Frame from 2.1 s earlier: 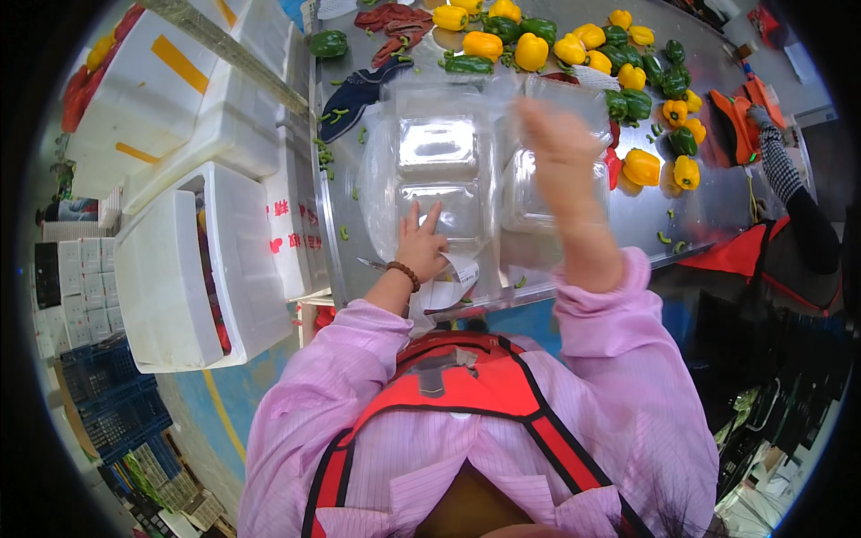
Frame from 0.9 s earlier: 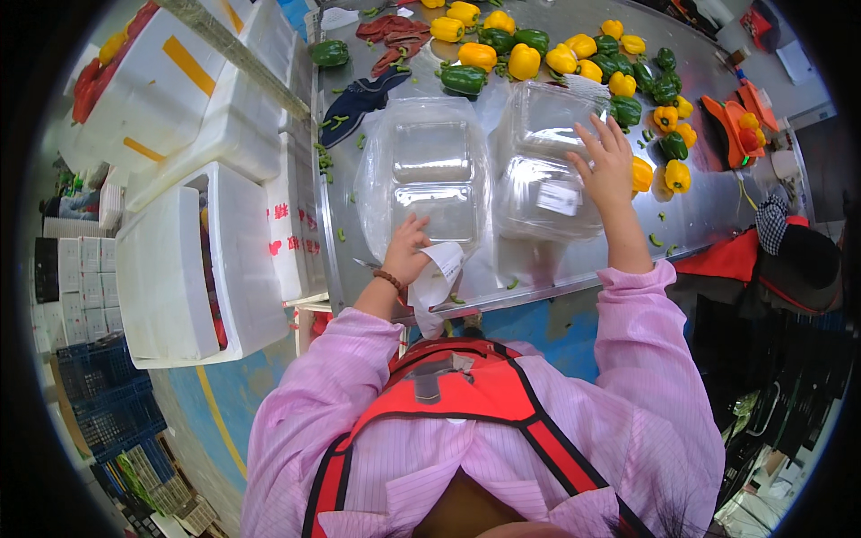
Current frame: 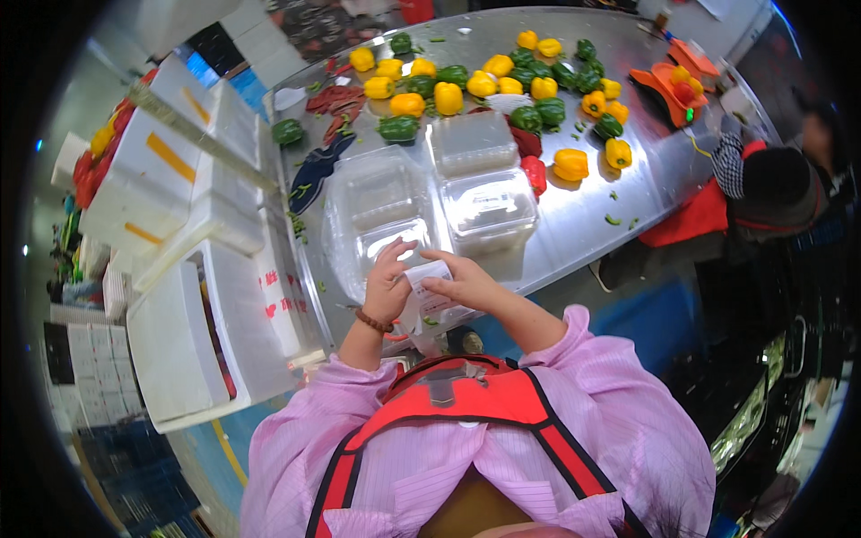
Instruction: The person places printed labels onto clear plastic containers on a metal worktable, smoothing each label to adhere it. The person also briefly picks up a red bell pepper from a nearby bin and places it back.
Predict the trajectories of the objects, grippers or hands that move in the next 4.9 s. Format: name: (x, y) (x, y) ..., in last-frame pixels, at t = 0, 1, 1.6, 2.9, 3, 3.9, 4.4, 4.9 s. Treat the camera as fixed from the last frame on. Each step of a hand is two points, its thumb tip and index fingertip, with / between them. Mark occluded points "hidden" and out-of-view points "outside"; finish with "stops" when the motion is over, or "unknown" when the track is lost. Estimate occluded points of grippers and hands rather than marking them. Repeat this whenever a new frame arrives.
strip of labels on backing paper: (425, 285) (424, 302) (404, 334) (385, 311) (380, 308) (397, 298) (397, 292) (396, 288)
white printed label: hidden (427, 298) (429, 269) (391, 243) (391, 243) (383, 226) (381, 225) (378, 221)
left hand: (412, 276)/(415, 272) (424, 294)/(420, 285) (389, 326)/(395, 318) (378, 297)/(380, 297) (374, 295)/(376, 295) (385, 299)/(383, 294) (384, 291)/(381, 287) (384, 287)/(380, 283)
right hand: (425, 279)/(421, 263) (427, 302)/(429, 282) (443, 268)/(444, 267) (424, 275)/(433, 247) (422, 273)/(431, 244) (416, 240)/(425, 218) (411, 236)/(416, 216) (392, 228)/(393, 216)

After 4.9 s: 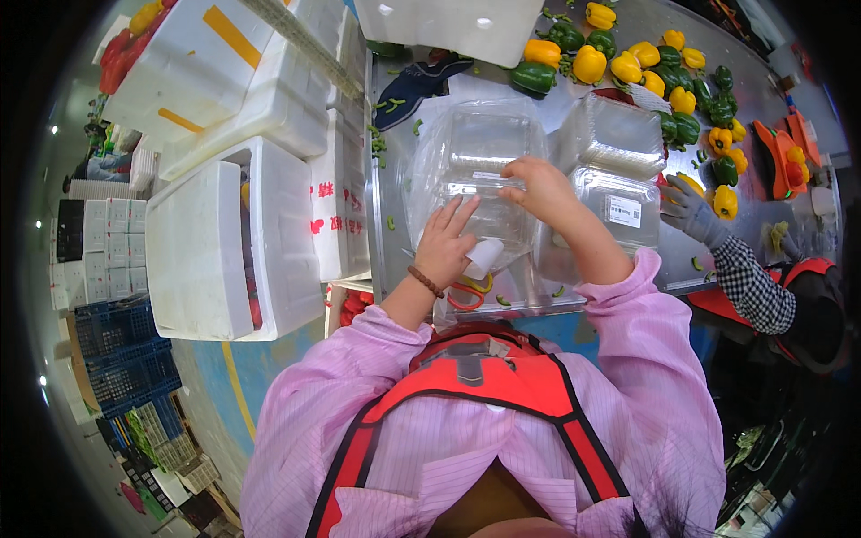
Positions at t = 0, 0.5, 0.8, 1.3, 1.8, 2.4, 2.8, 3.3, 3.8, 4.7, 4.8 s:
strip of labels on backing paper: (483, 257) (485, 254) (486, 248) (493, 242) (492, 239) (498, 230) (492, 239) stops
left hand: (471, 251)/(468, 245) (471, 248)/(469, 243) (473, 243)/(471, 238) (476, 238)/(476, 230) (476, 236)/(478, 229) (480, 227)/(484, 221) (471, 233)/(474, 230) (468, 226)/(473, 220) (470, 234)/(476, 224) stops
right hand: (504, 192)/(508, 177) (504, 187)/(513, 180) (504, 184)/(514, 179) (504, 182)/(513, 177) (503, 179)/(515, 176) (492, 182)/(504, 173) (492, 183)/(495, 177) (491, 184)/(490, 181) stops

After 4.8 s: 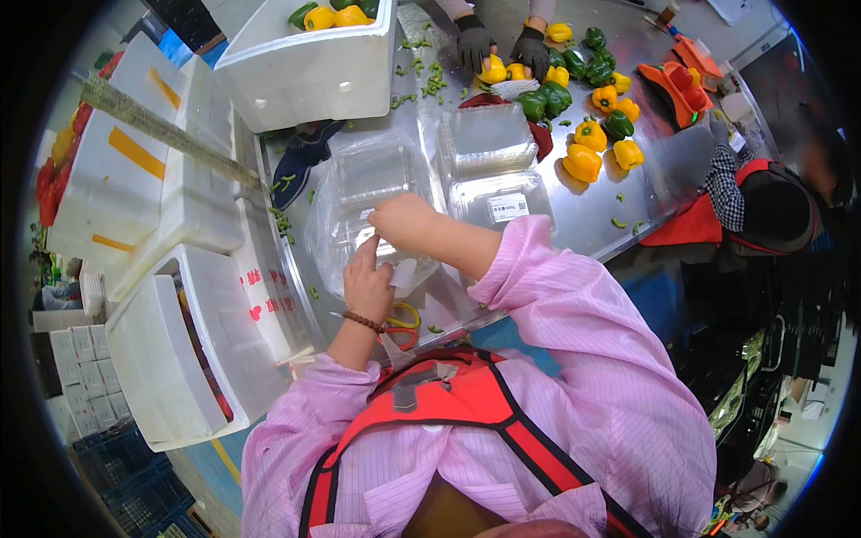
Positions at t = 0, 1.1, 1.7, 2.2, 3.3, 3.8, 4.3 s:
strip of labels on backing paper: (401, 278) (400, 267) (387, 266) (385, 269) (398, 271) stops
left hand: (387, 280)/(386, 274) (389, 254)/(394, 239) (374, 264)/(382, 250) (369, 232)/(380, 228) (383, 230)/(383, 227) (384, 238)/(389, 237) (387, 237)/(392, 236)
right hand: (384, 232)/(382, 228) (378, 228)/(376, 219) (377, 217)/(376, 210) (378, 230)/(381, 225) (388, 229)/(390, 223) (393, 244)/(389, 226) (395, 235)/(400, 220)

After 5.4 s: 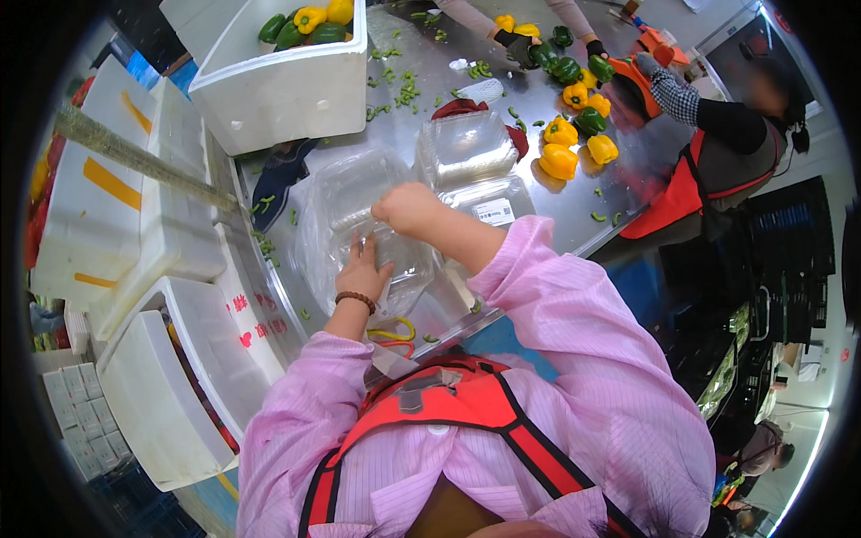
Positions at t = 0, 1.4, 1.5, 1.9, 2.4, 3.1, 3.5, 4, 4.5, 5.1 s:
clear plastic clamshell container: (370, 213) (530, 118) (536, 104) (486, 163) (475, 179) (472, 187) stops
strip of labels on backing paper: hidden (395, 319) (403, 321) (412, 330) (406, 323) (399, 329) (401, 327) (407, 325) (394, 336) (388, 331)
white printed label: hidden (558, 102) (545, 119) (500, 178) (495, 210) stops
white printed label: hidden hidden hidden hidden (404, 322) (405, 316) (411, 304) (392, 266) (390, 262) (378, 248)
left hand: (390, 268)/(370, 234) (399, 275)/(369, 251) (407, 280)/(378, 256) (405, 289)/(386, 271) (365, 276)/(381, 273) (376, 322)/(378, 308) (391, 332)/(387, 326) (394, 309)/(397, 302) (383, 324)/(378, 321) (383, 322)/(378, 320)
right hand: (389, 218)/(387, 217) (593, 127)/(590, 114) (594, 104)/(590, 88) (542, 187)/(535, 176) (491, 178)/(496, 143) (413, 307)/(399, 297) (417, 287)/(415, 282) (399, 257)/(400, 251) (430, 298)/(435, 263) (415, 263)/(409, 237)

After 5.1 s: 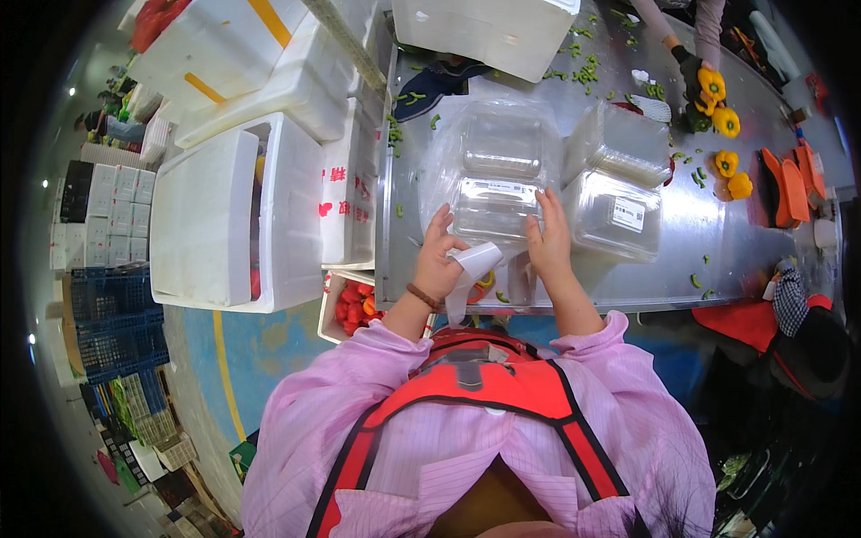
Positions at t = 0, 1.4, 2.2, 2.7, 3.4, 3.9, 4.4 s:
clear plastic clamshell container: (502, 176) (498, 167) (628, 194) (627, 147) (622, 178) stops
strip of labels on backing paper: (472, 266) (484, 265) (492, 252) (506, 251) (490, 246) (491, 242) (478, 260)
white printed label: (503, 188) hidden (634, 224) (625, 167) (631, 218) stops
white printed label: hidden hidden hidden (512, 245) (498, 242) (501, 233) (485, 251)
left hand: (472, 256)/(468, 251) (490, 250)/(484, 244) (483, 242)/(483, 238) (494, 240)/(498, 235) (480, 235)/(480, 231) (483, 228)/(488, 224) (483, 244)/(486, 238)
right hand: (531, 219)/(539, 193) (504, 177)/(503, 173) (649, 266)/(653, 234) (629, 154)/(644, 135) (644, 176)/(652, 154) (650, 186)/(656, 160) (499, 250)/(498, 230)

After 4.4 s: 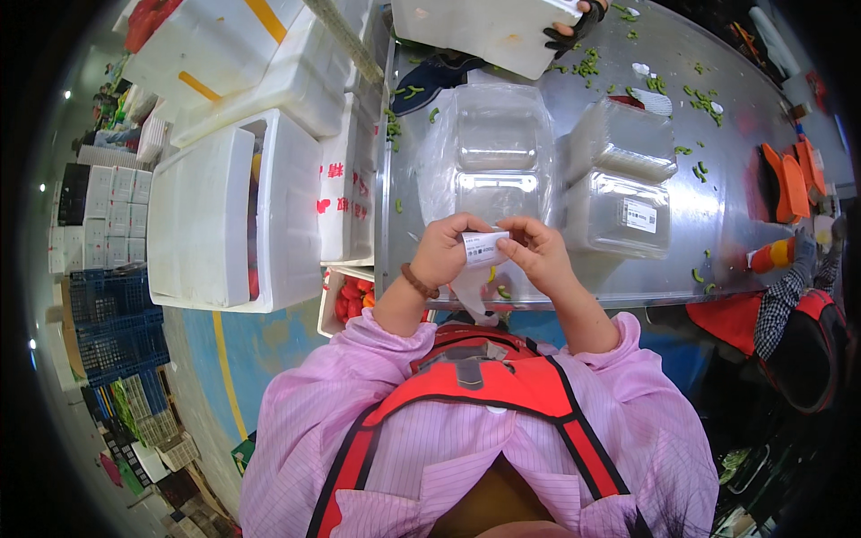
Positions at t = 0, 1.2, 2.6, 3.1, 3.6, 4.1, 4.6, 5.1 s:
clear plastic clamshell container: (498, 171) (498, 171) (667, 85) (625, 174) stops
strip of labels on backing paper: (479, 257) (475, 271) (475, 265) (489, 250) (481, 254) (466, 261) (465, 270) (459, 266)
white printed label: (486, 247) (497, 202) (732, 186) (636, 214) stops
white printed label: hidden (479, 269) (484, 261) (495, 243) (486, 247) (503, 237) (488, 205) (493, 188)
left hand: (483, 241)/(487, 235) (465, 261)/(463, 256) (472, 249)/(473, 249) (484, 236)/(489, 218) (482, 233)/(483, 224) (459, 255)/(452, 247) (466, 248)/(465, 237) (465, 242)/(464, 234)
right hand: (500, 246)/(498, 226) (531, 252)/(542, 226) (727, 152)/(727, 132) (656, 241)/(665, 204) (508, 231)/(507, 209) (509, 225)/(509, 222) (507, 209)/(513, 195) (527, 229)/(542, 201)

